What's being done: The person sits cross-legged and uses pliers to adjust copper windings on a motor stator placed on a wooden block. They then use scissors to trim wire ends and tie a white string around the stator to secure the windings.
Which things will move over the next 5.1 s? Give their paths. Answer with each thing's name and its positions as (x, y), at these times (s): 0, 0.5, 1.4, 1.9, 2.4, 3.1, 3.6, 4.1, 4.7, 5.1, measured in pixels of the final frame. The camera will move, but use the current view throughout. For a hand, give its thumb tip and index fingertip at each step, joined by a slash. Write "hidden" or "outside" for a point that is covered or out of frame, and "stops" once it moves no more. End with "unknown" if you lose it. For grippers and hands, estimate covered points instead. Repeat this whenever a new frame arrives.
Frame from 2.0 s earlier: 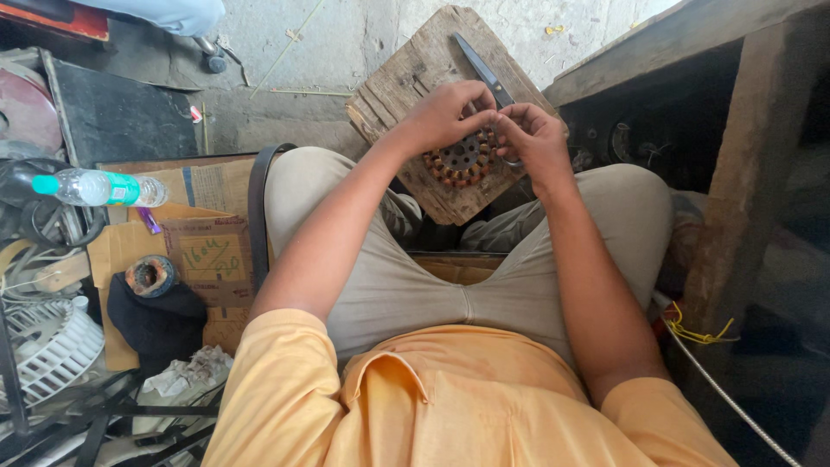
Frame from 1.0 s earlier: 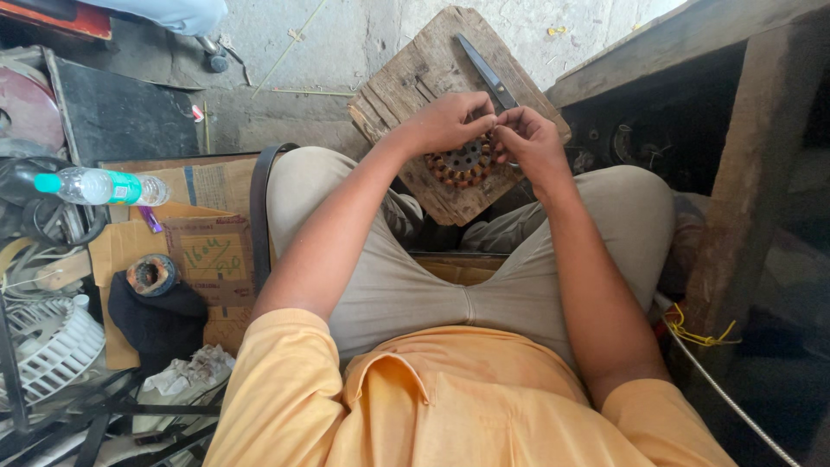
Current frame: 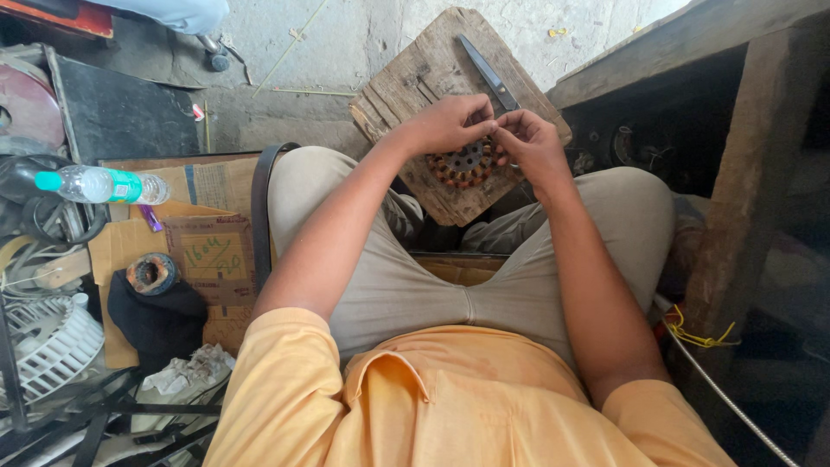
left hand: (495, 126)/(484, 122) (485, 129)/(481, 124) (485, 126)/(475, 121) (481, 106)/(468, 108) (478, 85)/(469, 93) (472, 93)/(464, 98) (594, 143)/(584, 140) (420, 161)/(415, 158) (400, 244)/(393, 233) (372, 272)/(361, 258)
right hand: (494, 128)/(494, 129) (496, 129)/(496, 128) (492, 129)/(492, 127) (495, 124)/(495, 124) (499, 123)/(494, 126) (495, 140)/(490, 137) (633, 169)/(636, 164) (640, 101)/(632, 98) (511, 172)/(514, 167) (524, 160)/(518, 139)

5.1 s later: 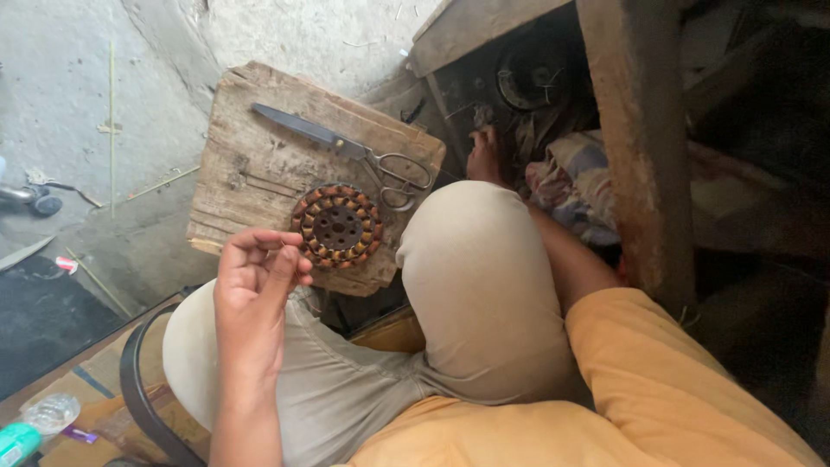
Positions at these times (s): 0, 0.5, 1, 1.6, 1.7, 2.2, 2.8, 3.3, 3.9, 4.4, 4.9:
long white string bundle: (482, 114) (495, 114) (496, 133) (495, 7) (477, 21) (454, 57) (432, 49) (411, 42) hidden hidden (471, 43)
small white string tangle: hidden hidden hidden hidden hidden hidden (472, 51) (490, 36) (385, 100) (207, 200) (207, 200)
left hand: (290, 251)/(280, 239) (307, 248)/(300, 236) (376, 162)/(376, 153) (414, 122)/(417, 113) (416, 122)/(420, 115) (420, 22)/(427, 42) (412, 29)/(427, 56) (388, 22)/(405, 49) (584, 107)/(586, 109) (648, 70)/(646, 88) (448, 27)/(472, 47)
right hand: (474, 144)/(466, 123) (485, 131)/(482, 105) (494, 130)/(497, 135) (512, 26)/(508, 21) (499, 37)/(495, 36) (479, 53)/(479, 49) (487, 35)/(477, 29) (505, 30)/(495, 17) (410, 104)/(406, 58) (528, 60)/(523, 64) (457, 80)/(453, 64)

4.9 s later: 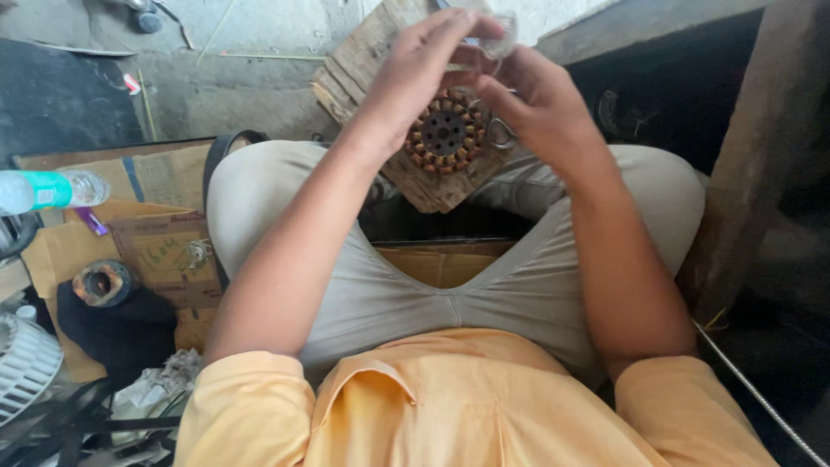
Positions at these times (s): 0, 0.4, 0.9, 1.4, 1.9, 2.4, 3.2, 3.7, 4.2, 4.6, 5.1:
long white string bundle: (498, 35) (444, 32) (437, 65) (433, 112) (502, 122) (500, 122) (494, 124) (496, 123) (501, 120) (493, 119) (500, 116)
left hand: (469, 19)/(499, 38) (416, 14)/(436, 38) (391, 39)/(386, 60) (365, 49)/(350, 58) (448, 48)/(443, 47) (470, 58)/(462, 49) (479, 67)/(479, 60) (493, 81)/(498, 73) (484, 71)/(484, 74) (482, 76)/(477, 74) (469, 56)/(471, 50)
right hand: (481, 84)/(474, 60) (577, 16)/(549, 55) (615, 36)/(585, 93) (508, 53)/(487, 51) (477, 76)/(476, 60) (478, 70)/(486, 63) (496, 56)/(473, 38) (515, 46)/(490, 13) (540, 24)/(523, 52) (500, 63)/(501, 28) (486, 55)/(496, 62)

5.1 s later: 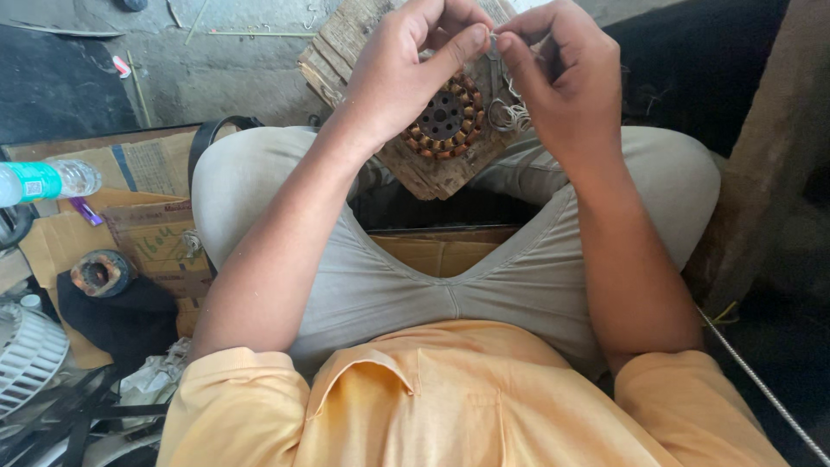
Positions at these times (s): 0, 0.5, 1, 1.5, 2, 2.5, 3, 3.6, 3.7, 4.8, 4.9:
long white string bundle: (514, 104) (512, 102) (513, 104) (515, 106) (512, 106) (514, 106) (516, 100) (514, 101) (514, 101) (501, 94) (498, 94)
left hand: (486, 36)/(487, 31) (476, 34)/(466, 28) (480, 44)/(478, 32) (482, 46)/outside (486, 47)/outside (494, 63)/(492, 29) (502, 48)/(507, 48) (503, 40)/(502, 43) (503, 41)/(501, 39) (506, 49)/(499, 45) (506, 47)/(501, 41)
right hand: (502, 38)/(512, 46) (505, 38)/(506, 39) (497, 39)/(502, 42) (498, 37)/(501, 31) (495, 44)/(495, 28) (498, 37)/(495, 32) (509, 29)/(507, 23) (514, 21)/(512, 16) (515, 21)/(514, 17) (513, 20)/(517, 19) (515, 20)/(517, 27)

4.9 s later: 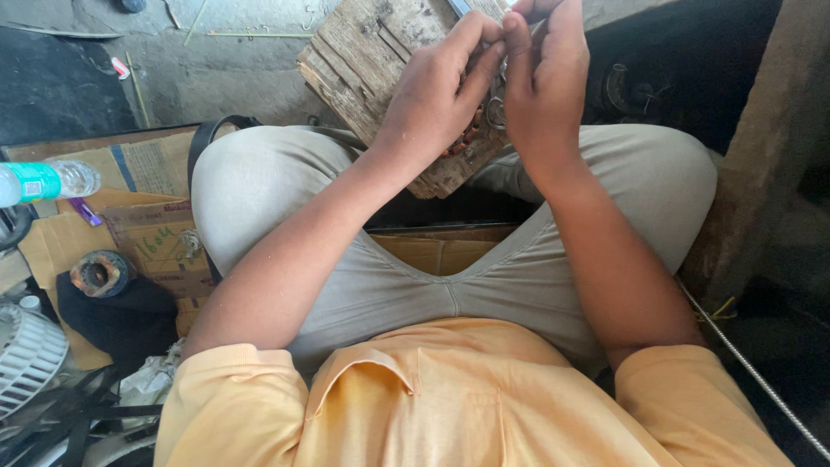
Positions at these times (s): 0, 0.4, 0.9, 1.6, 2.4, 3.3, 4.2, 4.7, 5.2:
long white string bundle: (498, 93) (503, 89) (515, 101) (518, 112) (516, 101) (513, 98) (504, 91) (497, 86) (492, 62)
left hand: (506, 47)/(501, 40) (512, 48)/(510, 50) (494, 44)/(491, 52) (482, 41)/(477, 45) (477, 64)/(474, 66) (487, 58)/(465, 59) (488, 62)/(478, 52) (487, 67)/(480, 50) (479, 47)/(476, 42)
right hand: (515, 19)/(517, 26) (524, 19)/(519, 20) (515, 12)/(517, 11) (516, 37)/(525, 21) (497, 50)/(496, 33) (503, 60)/(499, 53) (504, 51)/(511, 52) (513, 48)/(529, 44) (501, 42)/(515, 46)

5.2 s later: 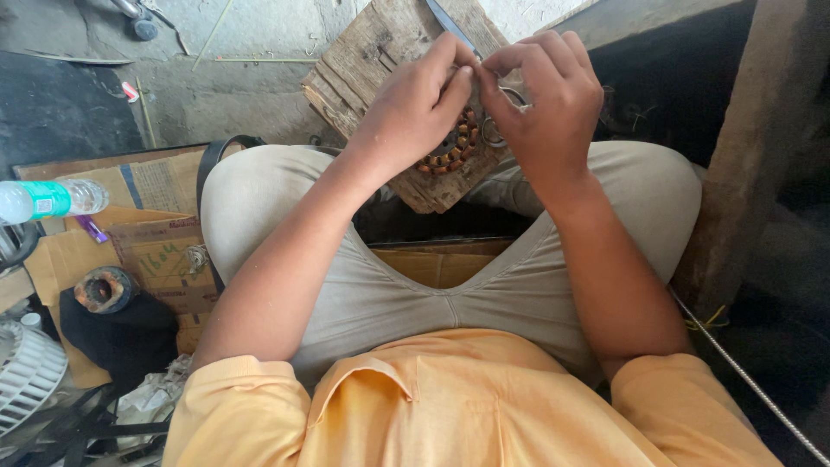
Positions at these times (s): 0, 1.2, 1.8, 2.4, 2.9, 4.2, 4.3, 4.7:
long white string bundle: (480, 84) (503, 106) (508, 102) (493, 121) (492, 119) (499, 104) (500, 101) (489, 109)
left hand: (468, 72)/(466, 67) (454, 58)/(446, 59) (462, 65)/(456, 58) (467, 92)/(457, 67) (466, 102)/(458, 72) (468, 84)/(452, 37) (468, 86)/(453, 36) (471, 87)/(462, 59)
right hand: (488, 67)/(500, 71) (468, 109)/(475, 101) (490, 87)/(491, 83) (484, 88)/(482, 77) (482, 96)/(481, 86) (482, 87)/(489, 83) (482, 86)/(490, 82) (484, 80)/(491, 81)

